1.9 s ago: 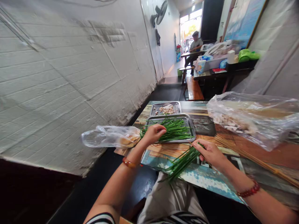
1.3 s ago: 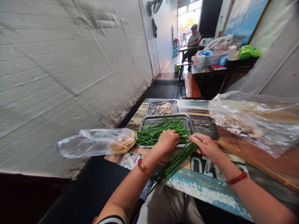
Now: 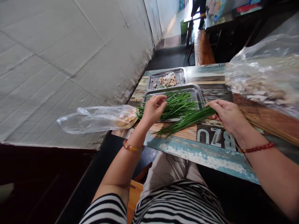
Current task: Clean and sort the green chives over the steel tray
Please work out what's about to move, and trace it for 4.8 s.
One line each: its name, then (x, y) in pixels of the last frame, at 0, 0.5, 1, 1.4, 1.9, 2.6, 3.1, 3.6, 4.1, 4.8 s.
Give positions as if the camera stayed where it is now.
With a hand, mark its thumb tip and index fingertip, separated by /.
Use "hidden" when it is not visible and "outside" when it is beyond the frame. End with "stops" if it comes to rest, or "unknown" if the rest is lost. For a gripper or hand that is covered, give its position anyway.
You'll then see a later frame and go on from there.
bunch of green chives: (189, 121) (189, 120) (186, 123) (188, 121) (185, 125) (183, 126) (183, 124) stops
short green chive scraps: hidden hidden (174, 165) (170, 178) hidden hidden hidden hidden hidden hidden
left hand: (166, 104)/(167, 102) (166, 162)/(165, 158) (171, 163)/(172, 161) (173, 172)/(169, 171) (164, 75)/(163, 68) (181, 106)/(179, 107) (190, 106)/(192, 107) (195, 105)/(196, 106) (195, 106)/(195, 105) (192, 107)/(196, 107)
right hand: (208, 103)/(207, 106) (209, 106)/(206, 108) (206, 107)/(203, 109) (206, 107)/(204, 109) (203, 107)/(199, 111) (199, 105)/(196, 109) (199, 108)/(196, 109) stops

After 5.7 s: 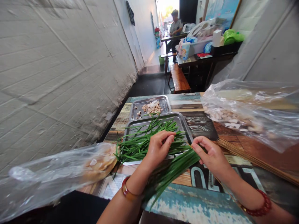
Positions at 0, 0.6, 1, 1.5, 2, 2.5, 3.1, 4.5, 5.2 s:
left hand: (174, 137)/(178, 138) (173, 141)/(174, 143) (173, 141)/(174, 139) (170, 140)/(175, 140) (176, 140)/(179, 140) (180, 144)/(181, 145) (180, 144)/(182, 146) (172, 136)/(175, 137) (176, 143)/(177, 144)
right hand: (192, 144)/(192, 147) (190, 146)/(191, 150) (189, 146)/(188, 146) (190, 146)/(188, 147) (188, 148)/(184, 146) (188, 147)/(183, 145) (188, 146)/(185, 139) (188, 147)/(189, 149) (188, 147)/(187, 146)

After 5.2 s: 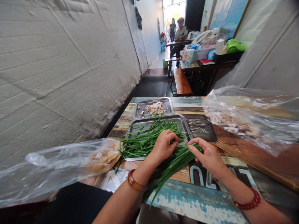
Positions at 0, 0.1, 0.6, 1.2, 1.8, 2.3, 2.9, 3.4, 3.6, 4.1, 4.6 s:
left hand: (177, 142)/(178, 143) (177, 141)/(178, 142) (179, 138)/(179, 137) (180, 139)/(180, 142) (183, 141)/(182, 144) (182, 142)/(183, 142) (181, 142)/(183, 144) (180, 140)/(182, 142) (179, 142)/(180, 141) (179, 145)/(177, 143) (163, 130)/(165, 127)
right hand: (188, 146)/(188, 145) (189, 145)/(187, 144) (189, 144)/(185, 143) (189, 145)/(185, 143) (188, 145)/(183, 143) (188, 145)/(183, 143) (188, 144)/(186, 133) (188, 145)/(187, 146) stops

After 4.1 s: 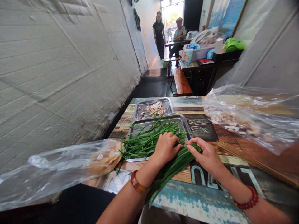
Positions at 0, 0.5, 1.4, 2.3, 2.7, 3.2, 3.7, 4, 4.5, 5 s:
left hand: (180, 145)/(178, 143) (163, 131)/(165, 127) (173, 137)/(175, 136) (178, 135)/(175, 137) (185, 143)/(184, 143) (184, 141)/(181, 144) (184, 142)/(183, 144) (184, 142)/(183, 145) (184, 143)/(186, 145) (176, 135)/(179, 136)
right hand: (189, 146)/(188, 146) (189, 146)/(189, 147) (189, 146)/(188, 147) (190, 145)/(187, 142) (189, 145)/(185, 142) (189, 145)/(185, 142) (189, 146)/(184, 142) (189, 146)/(185, 143) (189, 145)/(188, 133) (190, 146)/(193, 145)

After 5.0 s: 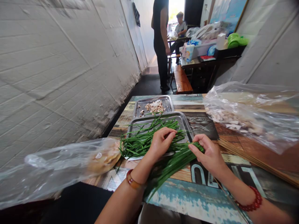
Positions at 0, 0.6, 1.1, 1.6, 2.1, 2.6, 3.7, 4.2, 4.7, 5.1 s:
left hand: (175, 134)/(178, 135) (175, 139)/(177, 140) (180, 139)/(181, 141) (180, 141)/(181, 141) (180, 141)/(180, 142) (182, 142)/(181, 143) (182, 141)/(183, 142) (186, 145)/(187, 148) (183, 140)/(183, 141) (184, 141)/(184, 143)
right hand: (190, 144)/(193, 143) (189, 145)/(190, 145) (189, 143)/(185, 141) (189, 143)/(185, 141) (189, 144)/(184, 141) (188, 143)/(184, 142) (188, 144)/(187, 138) (188, 143)/(189, 141) stops

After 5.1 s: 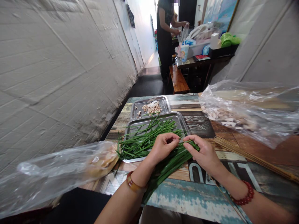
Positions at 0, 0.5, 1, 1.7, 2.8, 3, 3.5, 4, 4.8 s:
left hand: (181, 141)/(181, 143) (180, 141)/(181, 142) (180, 140)/(181, 142) (179, 141)/(182, 143) (175, 141)/(174, 139) (173, 139)/(173, 139) (173, 136)/(174, 136) (178, 138)/(176, 139) (178, 139)/(181, 140)

